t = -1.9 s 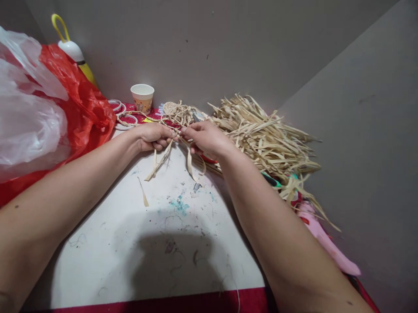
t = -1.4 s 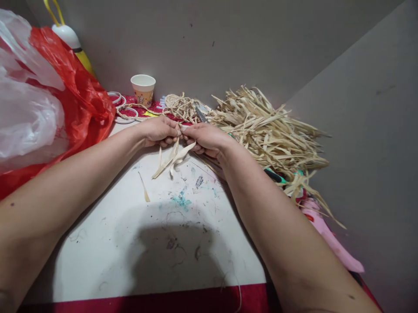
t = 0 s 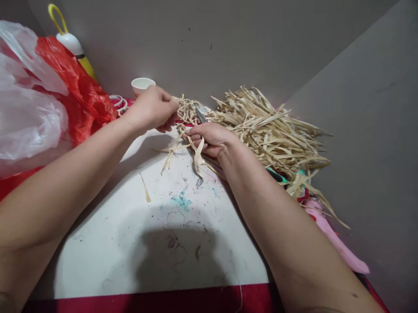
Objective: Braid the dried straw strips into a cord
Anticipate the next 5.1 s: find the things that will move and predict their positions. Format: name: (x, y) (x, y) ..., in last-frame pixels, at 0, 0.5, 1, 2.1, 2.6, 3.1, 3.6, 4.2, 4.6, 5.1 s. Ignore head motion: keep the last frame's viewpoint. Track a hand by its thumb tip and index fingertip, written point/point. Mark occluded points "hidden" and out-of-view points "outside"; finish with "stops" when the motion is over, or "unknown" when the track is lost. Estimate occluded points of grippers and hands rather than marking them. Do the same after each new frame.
short dried straw strip: hidden hidden hidden hidden hidden hidden hidden (320, 110) outside (341, 122)
left hand: (178, 112)/(178, 121) (185, 136)/(182, 138) (182, 138)/(181, 141) (183, 140)/(174, 137) (178, 134)/(176, 136) (182, 136)/(177, 135) (183, 136)/(178, 137) (180, 135)/(172, 137) (181, 137)/(174, 140) (180, 137)/(173, 142)
right hand: (185, 135)/(186, 136) (184, 137)/(193, 134) (184, 142)/(192, 144) (180, 148)/(179, 152) (193, 147)/(213, 156) (227, 106)/(241, 116) (313, 53)/(317, 68) (333, 108)/(318, 108) outside (367, 65)/(347, 76)

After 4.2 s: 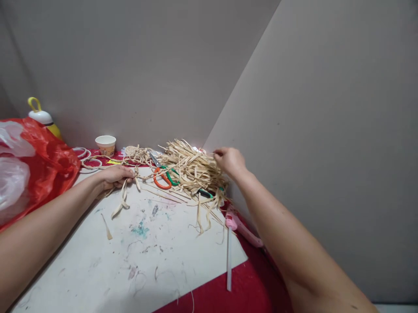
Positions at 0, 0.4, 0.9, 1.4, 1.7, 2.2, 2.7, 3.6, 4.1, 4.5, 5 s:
short dried straw strip: (212, 156) (228, 139) (202, 167) (143, 195) (144, 201) (143, 201) (141, 199) (143, 203) (143, 201) (141, 201) (139, 199)
right hand: (215, 156)/(211, 155) (237, 142)/(232, 134) (198, 148)/(199, 149) (140, 180)/(142, 184) (144, 185)/(145, 187) (143, 183)/(144, 186) (141, 182)/(141, 186) (140, 184)/(139, 183) (142, 177)/(142, 181) (135, 177)/(138, 174) (131, 180)/(131, 182)

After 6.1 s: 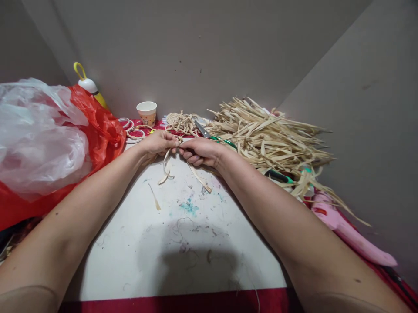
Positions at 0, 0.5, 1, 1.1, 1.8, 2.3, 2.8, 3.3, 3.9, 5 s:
short dried straw strip: (197, 176) (194, 174) (192, 174) (192, 174) (193, 178) (189, 169) (188, 172) (187, 173) (190, 169) (189, 170)
left hand: (184, 146)/(179, 149) (181, 147)/(181, 150) (178, 151)/(178, 153) (174, 148)/(175, 151) (189, 160)/(188, 164) (174, 132)/(171, 138) (177, 147)/(178, 151) (177, 149)/(174, 153) (179, 148)/(176, 152) (177, 143)/(175, 148)

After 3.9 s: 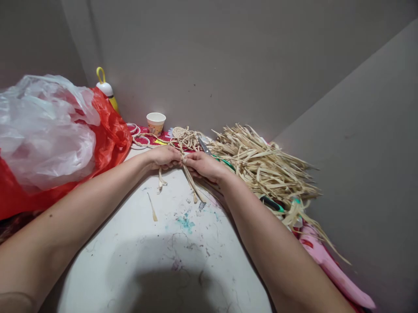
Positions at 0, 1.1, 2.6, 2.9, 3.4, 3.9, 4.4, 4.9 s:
short dried straw strip: (191, 183) (190, 184) (192, 189) (186, 188) stops
right hand: (183, 161)/(186, 166) (181, 162)/(181, 165) (190, 150)/(191, 151) (183, 148)/(183, 148) (184, 152)/(183, 152) (192, 149)/(188, 151) (275, 156)/(278, 160) (261, 191)/(261, 193)

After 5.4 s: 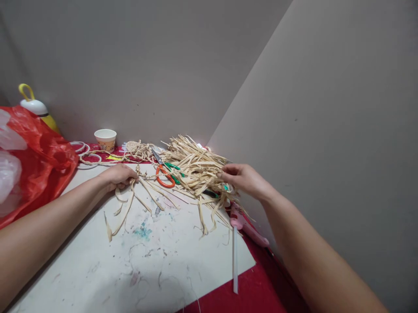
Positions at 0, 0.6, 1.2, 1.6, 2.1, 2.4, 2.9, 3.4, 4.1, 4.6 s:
twisted straw piece: hidden (169, 113) (167, 136) stops
thin dried straw strip: hidden hidden hidden hidden (194, 144) (210, 129) (209, 144) hidden hidden hidden
long dried straw strips: hidden hidden hidden hidden hidden hidden hidden hidden (201, 137) (214, 137)
right hand: (218, 176)/(221, 179) (185, 112)/(183, 113) (203, 144)/(200, 143) (201, 156)/(199, 153) (196, 147)/(197, 146) (210, 131)/(208, 131) (209, 151)/(209, 148) (204, 153)/(203, 152) (215, 143)/(212, 145) (215, 150)/(216, 148)

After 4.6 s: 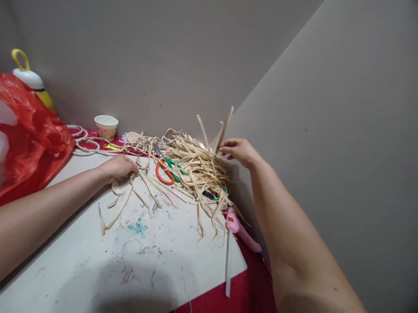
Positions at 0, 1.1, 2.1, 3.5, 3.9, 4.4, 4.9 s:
long dried straw strips: (220, 137) (221, 157) (212, 155) (166, 212) (164, 210) (163, 210) (165, 216)
right hand: (219, 150)/(220, 149) (220, 152)/(219, 153) (212, 158)/(211, 156) (143, 175)/(145, 178) (139, 174)/(145, 174) (138, 174)/(139, 175) (140, 176)/(142, 179)

